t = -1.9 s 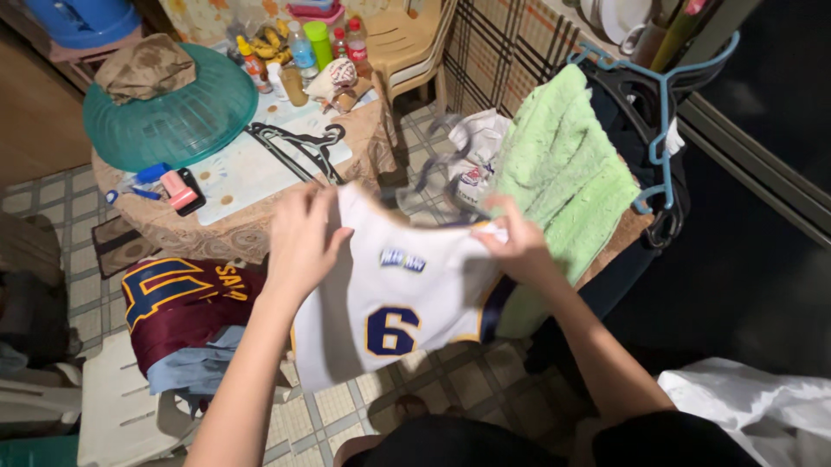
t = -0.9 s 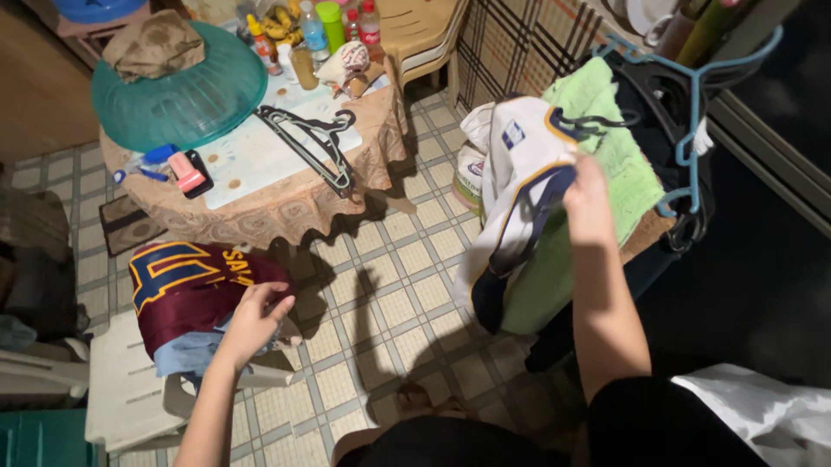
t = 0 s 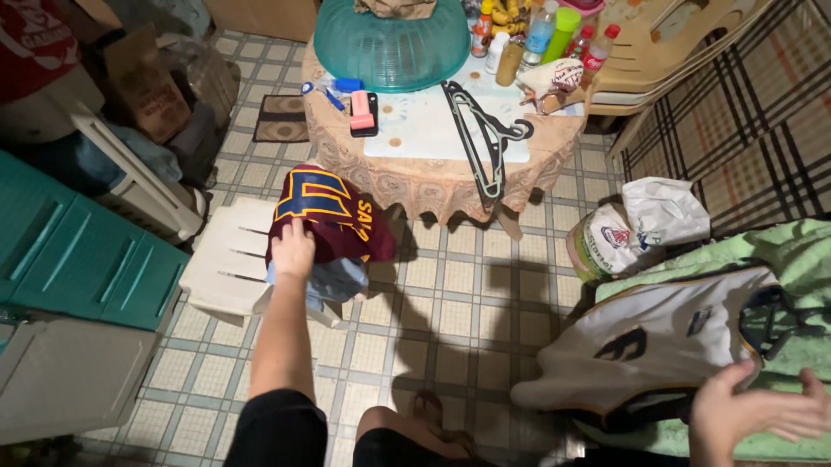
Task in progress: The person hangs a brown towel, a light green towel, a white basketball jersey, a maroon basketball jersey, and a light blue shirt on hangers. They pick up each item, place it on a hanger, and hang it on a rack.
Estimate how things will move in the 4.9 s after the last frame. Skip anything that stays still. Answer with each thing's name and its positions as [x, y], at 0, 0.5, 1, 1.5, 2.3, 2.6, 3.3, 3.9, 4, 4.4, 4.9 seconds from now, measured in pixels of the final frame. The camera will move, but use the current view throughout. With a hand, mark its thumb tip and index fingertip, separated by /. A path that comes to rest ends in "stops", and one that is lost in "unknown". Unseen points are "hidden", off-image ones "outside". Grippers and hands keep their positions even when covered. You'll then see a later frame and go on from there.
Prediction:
maroon basketball jersey: [327, 214] [331, 223] [352, 411] [396, 381] [501, 413] [462, 370] [409, 258] [388, 228] [389, 231] [380, 238] [388, 327]
pale mint green plastic hanger: [483, 140] [483, 140] [483, 140] [483, 140] [483, 140] [483, 140] [483, 140] [487, 126] [488, 128] [521, 137] [534, 264]
left hand: [307, 240]/[306, 233] [275, 208]/[270, 200] [397, 238]/[404, 214] [307, 220]/[305, 213] [440, 317]/[437, 309] [382, 259]/[398, 254] [361, 279]/[361, 265] [327, 282]/[330, 267] [325, 280]/[328, 266] [306, 260]/[319, 256] [351, 238]/[359, 228]
right hand: [736, 372]/[801, 392] [681, 326]/[702, 311] [349, 299]/[380, 230] [483, 313]/[476, 299] [489, 287]/[484, 281] [542, 276]/[539, 249] [495, 205]/[497, 210] [496, 189]/[506, 189] [500, 183]/[508, 184] [570, 219]/[568, 207] [667, 305]/[651, 308]

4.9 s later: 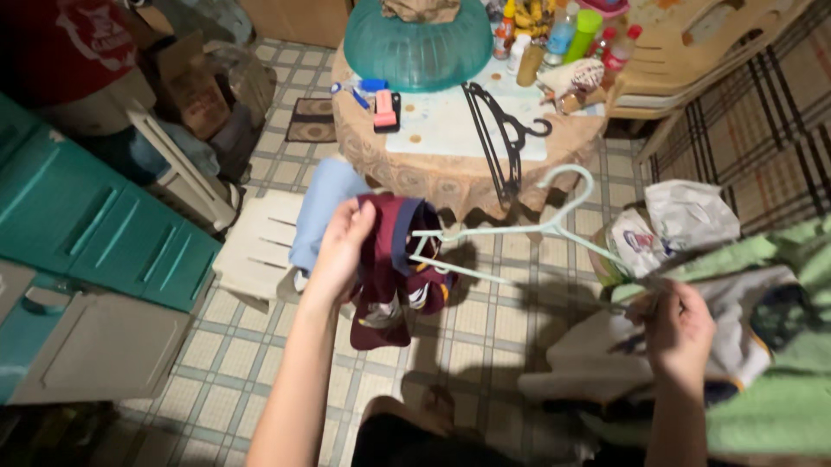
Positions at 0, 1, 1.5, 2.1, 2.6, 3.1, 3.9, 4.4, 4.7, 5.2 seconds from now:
maroon basketball jersey: [396, 270] [450, 381] [413, 345] [460, 345] [489, 362] [488, 365] [499, 364] [508, 355] [502, 345] [487, 341]
pale mint green plastic hanger: [539, 240] [563, 271] [549, 266] [469, 264] [492, 269] [504, 279] [512, 265] stops
left hand: [369, 209]/[377, 202] [477, 265]/[464, 254] [439, 254]/[428, 249] [400, 274]/[401, 261] [423, 276]/[421, 264] [430, 273]/[428, 264] [438, 265]/[438, 250] [440, 258]/[444, 245] [421, 247]/[429, 236] [437, 264]/[417, 259]
right hand: [671, 289]/[655, 292] [691, 311]/[679, 298] [468, 332]/[469, 326] [595, 293]/[603, 288] [628, 289]/[643, 297] [625, 311]/[622, 290] [634, 283]/[630, 272] [627, 307]/[636, 280] [614, 278]/[626, 264] [608, 278]/[613, 267]

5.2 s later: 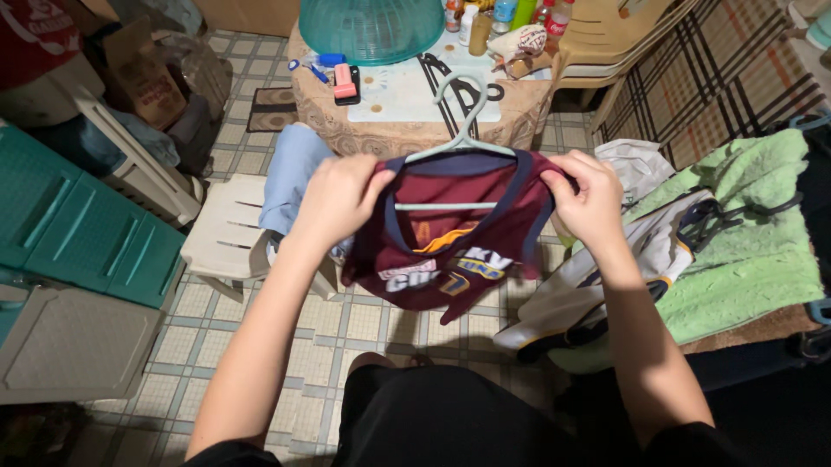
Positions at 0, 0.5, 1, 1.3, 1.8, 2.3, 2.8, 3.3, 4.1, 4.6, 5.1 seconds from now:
maroon basketball jersey: [444, 240] [448, 253] [411, 255] [380, 250] [381, 251] [392, 236] [425, 215] [424, 202] [397, 278] [375, 259] [375, 258]
pale mint green plastic hanger: [457, 158] [414, 175] [461, 148] [457, 146] [571, 162] [500, 217] [565, 132] [575, 145] [485, 177] [469, 132] [462, 155]
left hand: [392, 169]/[374, 169] [356, 174]/[359, 166] [388, 166]/[397, 162] [374, 155]/[385, 149] [353, 135]/[369, 132] [353, 149]/[371, 112] [303, 145]/[304, 124] [330, 128]/[330, 128] [386, 180]/[393, 199] [342, 157]/[358, 178] [389, 178]/[398, 184]
right hand: [543, 173]/[546, 164] [565, 166]/[562, 163] [513, 194]/[507, 150] [552, 139]/[515, 148] [553, 180]/[548, 171] [440, 199]/[441, 183] [496, 119]/[491, 110] [518, 117]/[513, 120] [419, 226]/[429, 200] [514, 199]/[520, 140] [468, 128]/[437, 146]

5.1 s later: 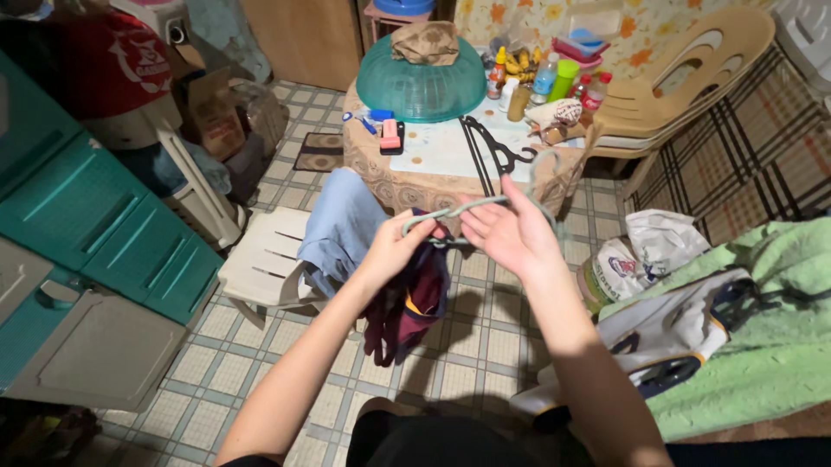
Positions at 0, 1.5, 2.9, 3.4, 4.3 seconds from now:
maroon basketball jersey: [409, 296] [403, 272] [418, 292] stops
pale mint green plastic hanger: [500, 210] [523, 244] [527, 188] stops
left hand: [431, 224]/[438, 230] [421, 208]/[424, 181] [423, 210]/[414, 206] [432, 209]/[421, 204] [417, 206]/[415, 189]
right hand: [507, 186]/[477, 200] [568, 240]/[560, 227] [504, 250]/[480, 233] [506, 242]/[485, 229] [477, 260]/[483, 243]

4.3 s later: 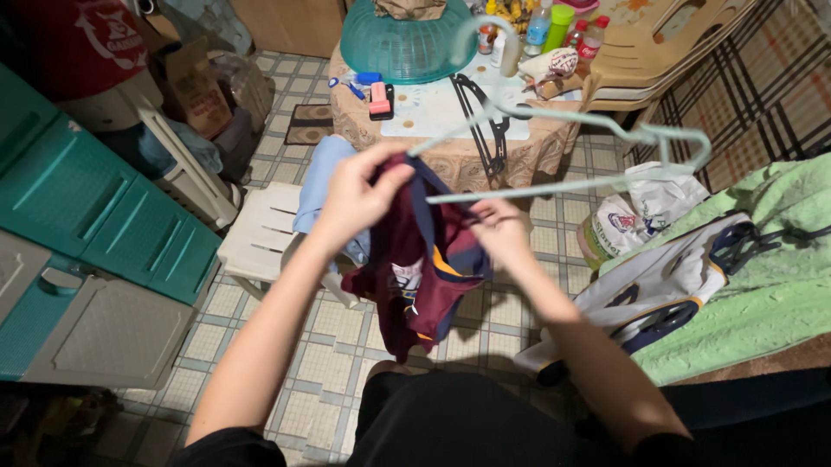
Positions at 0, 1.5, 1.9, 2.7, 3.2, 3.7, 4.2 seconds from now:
maroon basketball jersey: [422, 259] [471, 260] [607, 254] [712, 271] [697, 282] stops
pale mint green plastic hanger: [526, 140] [490, 169] [813, 155] outside hidden hidden hidden
light blue shirt: [322, 182] [322, 182] [322, 182] [322, 182] [344, 199] [348, 177] [347, 175]
left hand: [406, 170]/[403, 151] [411, 177]/[400, 165] [421, 204]/[416, 177] [355, 236]/[348, 227] [328, 245]/[303, 214] [303, 229]/[298, 209] [303, 232]/[298, 210]
right hand: [474, 224]/[480, 206] [567, 204]/[576, 185] outside outside [639, 219]/[647, 209] [503, 162]/[517, 156] [508, 162]/[517, 156]

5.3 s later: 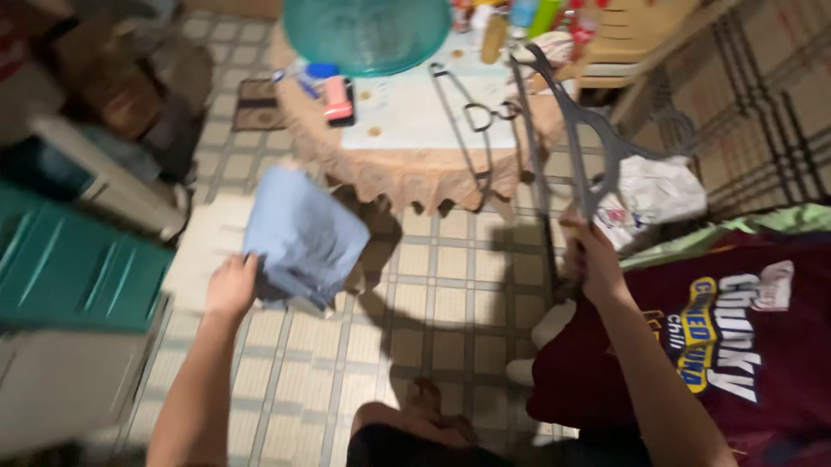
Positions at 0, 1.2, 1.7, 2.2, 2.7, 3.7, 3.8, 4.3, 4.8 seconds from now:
light blue shirt: [305, 240] [390, 423] [386, 335] [364, 296] [475, 462] [404, 409] [408, 422] outside outside
thick black plastic hanger: [578, 149] [435, 151] [554, 154] [613, 105] [463, 153] [520, 238] [525, 241] [407, 332] [538, 324]
left hand: [252, 274]/[253, 258] [378, 286]/[358, 253] [167, 255]/[171, 248] [25, 217]/[38, 206] [372, 348]/[355, 271] [272, 270]/[283, 260] [272, 286]/[289, 272] [454, 379]/[461, 341] [445, 389]/[449, 373]
right hand: [579, 225]/[566, 220] [457, 231]/[465, 220] [582, 211]/[588, 195] [635, 162]/[640, 154] [534, 230]/[533, 227] [524, 296]/[521, 282] [524, 293]/[522, 281] [482, 400]/[464, 376] [514, 373]/[504, 359]

